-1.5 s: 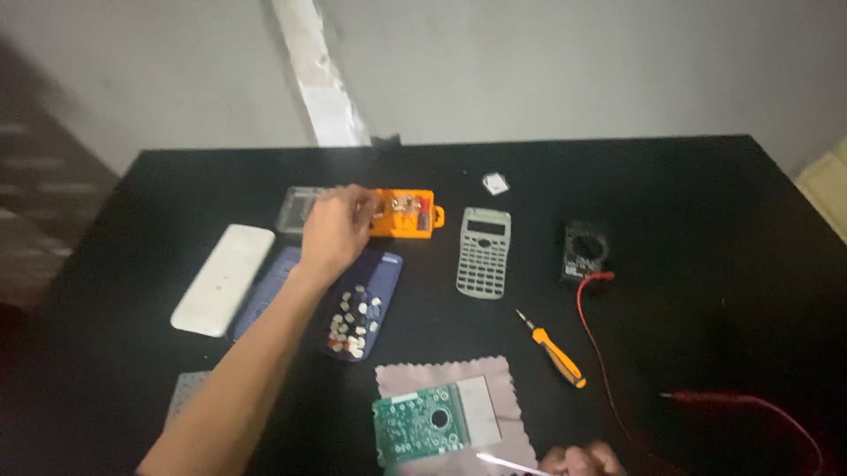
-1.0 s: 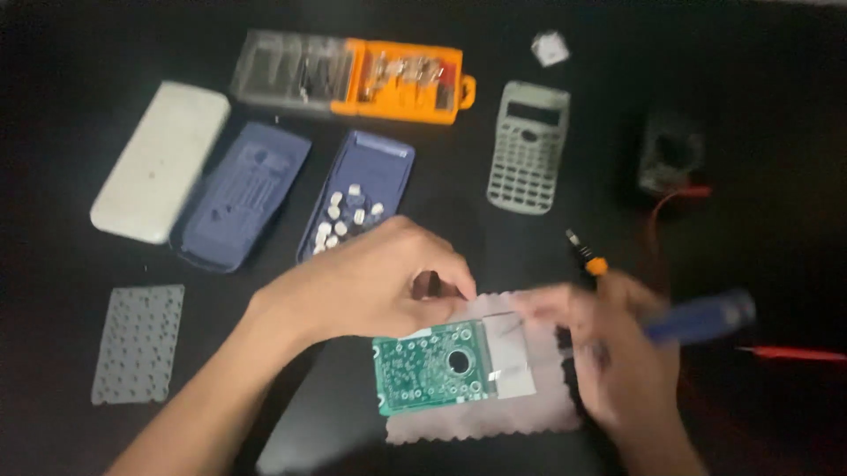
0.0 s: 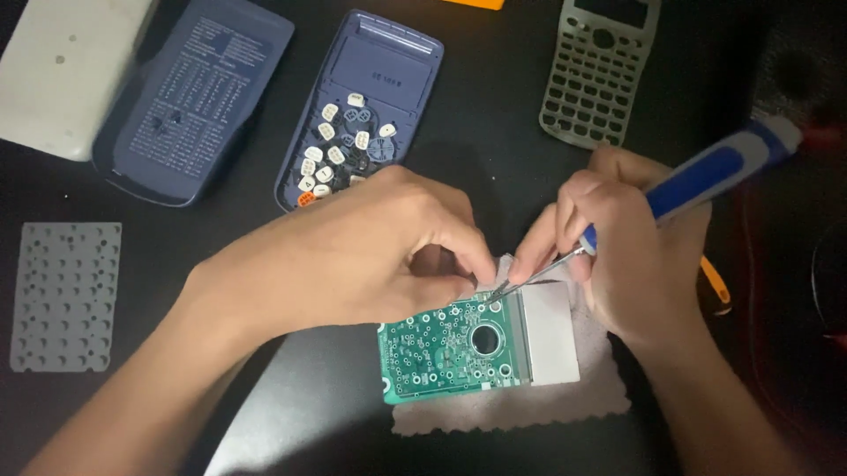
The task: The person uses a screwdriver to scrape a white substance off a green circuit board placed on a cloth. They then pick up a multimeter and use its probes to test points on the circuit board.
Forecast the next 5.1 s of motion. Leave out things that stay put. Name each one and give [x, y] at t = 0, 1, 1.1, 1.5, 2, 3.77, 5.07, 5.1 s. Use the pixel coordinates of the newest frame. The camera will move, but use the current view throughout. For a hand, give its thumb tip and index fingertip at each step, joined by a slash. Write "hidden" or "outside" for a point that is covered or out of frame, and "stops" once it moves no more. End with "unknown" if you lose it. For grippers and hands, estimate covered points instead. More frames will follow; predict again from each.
blue-handled screwdriver: [642, 209] [765, 302] [763, 341] [680, 405] [628, 335] [596, 307] stops
black digital multimeter: [791, 73] [791, 73] [791, 73] [791, 73] [791, 73] [791, 73] outside outside
red multimeter probe: [838, 340] [838, 340] [838, 340] [838, 340] [838, 340] [845, 350] [562, 331] [552, 330]
black multimeter probe: hidden hidden hidden hidden outside hidden [577, 265] [574, 265]
left hand: [461, 292]/[484, 301] [466, 299]/[491, 305] [465, 302]/[490, 305] [463, 327]/[488, 316] [461, 317]/[499, 329] outside unknown
right hand: [585, 184]/[586, 248] [697, 250]/[671, 305] [814, 280]/[704, 328] [654, 365]/[670, 346] [644, 325]/[605, 307] outside outside outside

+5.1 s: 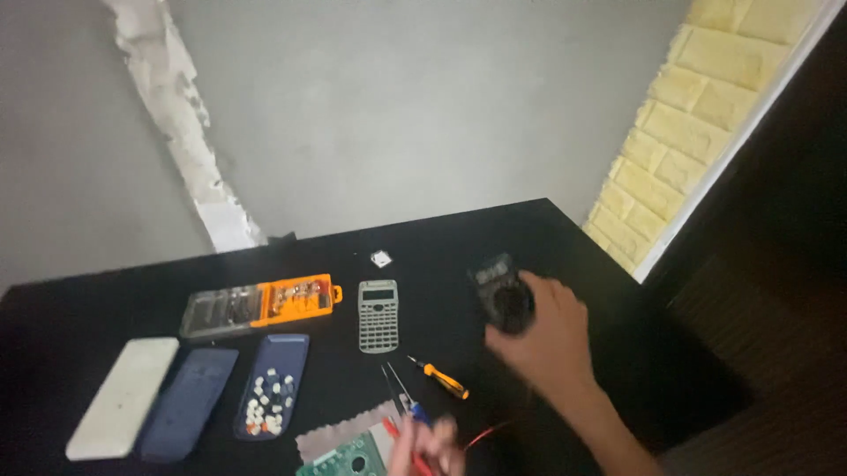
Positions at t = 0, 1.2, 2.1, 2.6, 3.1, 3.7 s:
black digital multimeter: [503, 295] outside outside outside outside outside
red multimeter probe: [404, 443] outside outside outside outside outside
black multimeter probe: [396, 401] outside outside outside outside outside
left hand: [405, 412]/[415, 452] outside outside outside outside outside
right hand: [486, 339]/[516, 287] outside outside outside outside outside

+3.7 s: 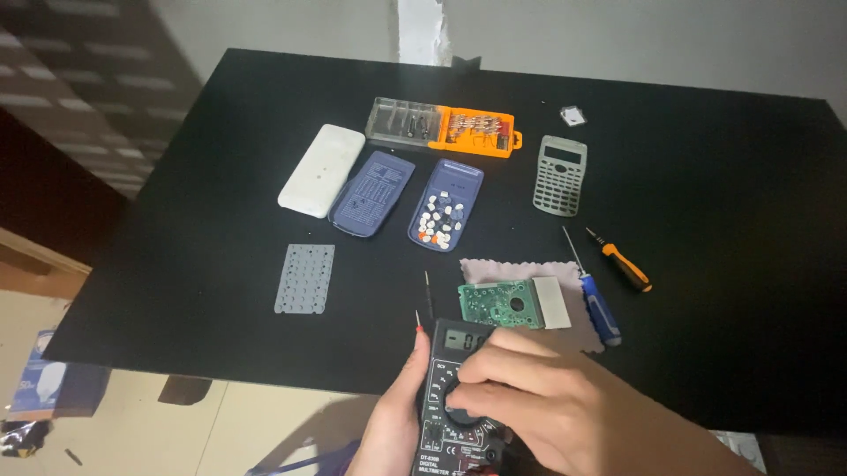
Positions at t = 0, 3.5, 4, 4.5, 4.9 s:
black digital multimeter: [462, 394] [416, 298] stops
red multimeter probe: [420, 331] [394, 144] [407, 112] [489, 181] [503, 253]
black multimeter probe: [430, 300] [579, 251] [570, 272] [561, 292] [554, 307]
left hand: [456, 306]/[471, 375] [421, 147]/[427, 164] [413, 126]/[405, 110] [492, 172]/[499, 170] [508, 277]/[511, 244]
right hand: [469, 419]/[455, 408] [593, 299]/[567, 289] unknown

